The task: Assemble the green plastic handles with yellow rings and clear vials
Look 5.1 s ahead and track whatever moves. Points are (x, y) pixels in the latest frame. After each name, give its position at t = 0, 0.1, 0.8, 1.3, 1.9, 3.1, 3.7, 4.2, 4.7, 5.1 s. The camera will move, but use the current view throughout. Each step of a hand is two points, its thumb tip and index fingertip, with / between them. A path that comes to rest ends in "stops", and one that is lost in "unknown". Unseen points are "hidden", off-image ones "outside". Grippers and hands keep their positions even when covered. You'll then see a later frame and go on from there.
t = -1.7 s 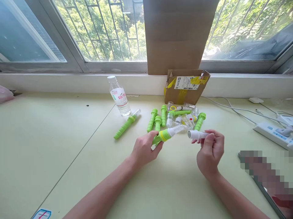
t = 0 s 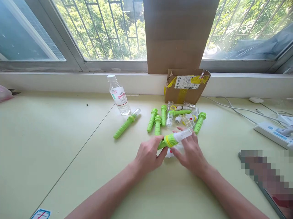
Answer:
white tapered insert with red dot: (173, 151) (168, 153) (176, 130) (178, 126) stops
clear threaded vial: hidden hidden (179, 144) (179, 143) (189, 140) (179, 142) (183, 145) (183, 147) (182, 147) (181, 149)
left hand: (165, 147)/(165, 140) (164, 147)/(165, 140) (164, 146)/(164, 140) (164, 146)/(164, 140) (164, 146)/(164, 140) (158, 141)/(162, 139) (160, 142)/(166, 139) (159, 144)/(166, 140) stops
right hand: (172, 146)/(173, 134) (165, 156)/(164, 143) (177, 143)/(177, 142) (179, 145)/(174, 135) (181, 138)/(183, 128) (186, 138)/(182, 137) (184, 143)/(181, 134) (181, 145)/(179, 142) (176, 148)/(175, 141) (174, 149)/(172, 145)

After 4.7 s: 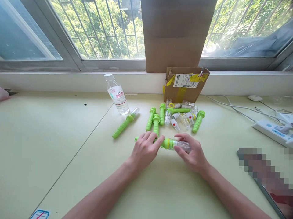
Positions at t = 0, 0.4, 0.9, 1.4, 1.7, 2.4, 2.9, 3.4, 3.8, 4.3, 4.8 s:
green handle with yellow ring and white tip: (161, 143) (161, 143) (164, 141) (161, 149) (162, 150) (161, 148) (161, 146) (163, 148) (163, 148) (164, 158) (164, 152)
clear threaded vial: (180, 145) (180, 147) (179, 141) (179, 145) (177, 151) (178, 150) (178, 147) (181, 147) (181, 150) stops
left hand: (157, 141)/(163, 139) (156, 141)/(164, 138) (158, 143)/(163, 139) (160, 153)/(158, 156) (152, 150)/(154, 153) (152, 149)/(152, 151) (153, 144)/(153, 146) (156, 149)/(154, 154) (154, 147)/(154, 150) (166, 171)/(156, 170) (155, 155)/(155, 157)
right hand: (175, 146)/(174, 139) (172, 148)/(171, 144) (178, 142)/(171, 136) (180, 143)/(172, 142) (182, 149)/(175, 148) (184, 145)/(175, 145) (185, 145)/(177, 144) (187, 143)/(182, 145) (189, 150)/(185, 151) (181, 141)/(185, 149) (191, 149)/(186, 151)

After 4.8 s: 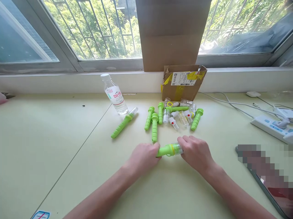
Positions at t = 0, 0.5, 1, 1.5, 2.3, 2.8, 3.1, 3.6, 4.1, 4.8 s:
green handle with yellow ring and white tip: (163, 151) (165, 161) (165, 153) (161, 154) (164, 153) (163, 153) (166, 158) (164, 153) stops
clear threaded vial: (180, 148) (184, 153) (181, 148) (178, 148) (180, 150) (179, 147) (183, 150) (180, 149) stops
left hand: (154, 154)/(154, 156) (169, 179)/(162, 180) (157, 159)/(154, 162) (162, 166)/(158, 167) (152, 154)/(155, 156) (161, 160)/(162, 158) (167, 173)/(158, 171) (156, 158)/(155, 161) (160, 162)/(155, 164) (155, 156)/(154, 159)
right hand: (189, 147)/(185, 149) (182, 138)/(185, 145) (181, 139)/(184, 146) (177, 138)/(184, 147) (188, 150)/(184, 150) (185, 142)/(184, 148) (181, 137)/(186, 147) (188, 145)/(185, 148) (182, 136)/(184, 144) (188, 144)/(184, 147)

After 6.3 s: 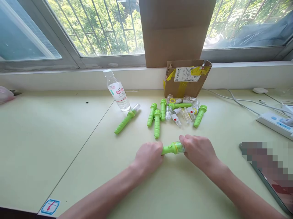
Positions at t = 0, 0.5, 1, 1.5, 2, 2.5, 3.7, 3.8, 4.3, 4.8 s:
green handle with yellow ring and white tip: (167, 149) (166, 143) (152, 122) (136, 119) (135, 120) (138, 126) stops
white tapered insert with red dot: (176, 120) (176, 120) (176, 120) (176, 120) (176, 120) (176, 120) (177, 124) (177, 124) (177, 131) (179, 129)
clear threaded vial: (182, 147) (181, 141) (164, 111) (142, 110) (140, 111) (145, 113) stops
left hand: (157, 153)/(157, 154) (159, 145)/(158, 145) (150, 127)/(147, 121) (133, 131)/(141, 117) (133, 129)/(141, 117) (144, 129)/(151, 120) (162, 137)/(161, 130) (160, 136)/(158, 132) (152, 138)/(156, 132) (152, 136)/(158, 128)
right hand: (193, 146)/(187, 147) (187, 140)/(182, 139) (182, 136)/(179, 122) (178, 139)/(175, 131) (178, 139)/(174, 133) (178, 139)/(174, 133) (178, 138)/(175, 129) (178, 138)/(175, 130) (180, 136)/(181, 137) (181, 134)/(184, 136)

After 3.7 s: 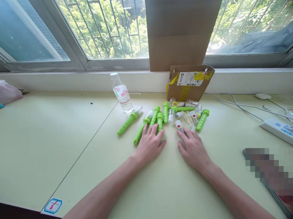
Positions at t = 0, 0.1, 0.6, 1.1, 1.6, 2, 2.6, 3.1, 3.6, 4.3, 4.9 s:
white tapered insert with red dot: (180, 127) (180, 128) (180, 134) (182, 133) (186, 129) (185, 132) (183, 137) (183, 139) (184, 141) stops
green ribbed plastic handle: (160, 125) (159, 125) (158, 129) (161, 131) (163, 130) (166, 133) (167, 138) (165, 140) stops
left hand: (164, 140)/(163, 133) (163, 139)/(160, 135) (154, 141)/(158, 135) (154, 139)/(161, 131) (154, 135)/(162, 129) (155, 136)/(165, 133) (157, 138)/(165, 137) (165, 143)/(160, 139) (166, 143)/(160, 140) stops
right hand: (181, 141)/(177, 133) (181, 141)/(177, 133) (183, 140)/(184, 141) (183, 138)/(186, 139) (186, 134)/(186, 126) (186, 136)/(183, 130) (186, 139)/(179, 135) (180, 144)/(176, 136) (179, 140)/(177, 140) stops

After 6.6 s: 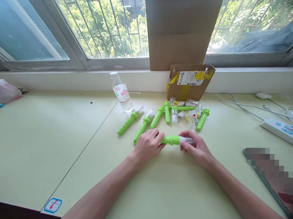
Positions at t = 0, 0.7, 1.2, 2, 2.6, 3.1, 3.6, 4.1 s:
white tapered insert with red dot: (185, 141) (185, 142) (185, 142) (180, 129) (157, 128) stops
right hand: (180, 141)/(179, 138) (179, 140)/(179, 144) (179, 141)/(178, 143) (182, 133)/(182, 125) (194, 129)/(192, 123) (197, 119)/(196, 117) (194, 118)/(192, 118) (191, 119)/(192, 114)

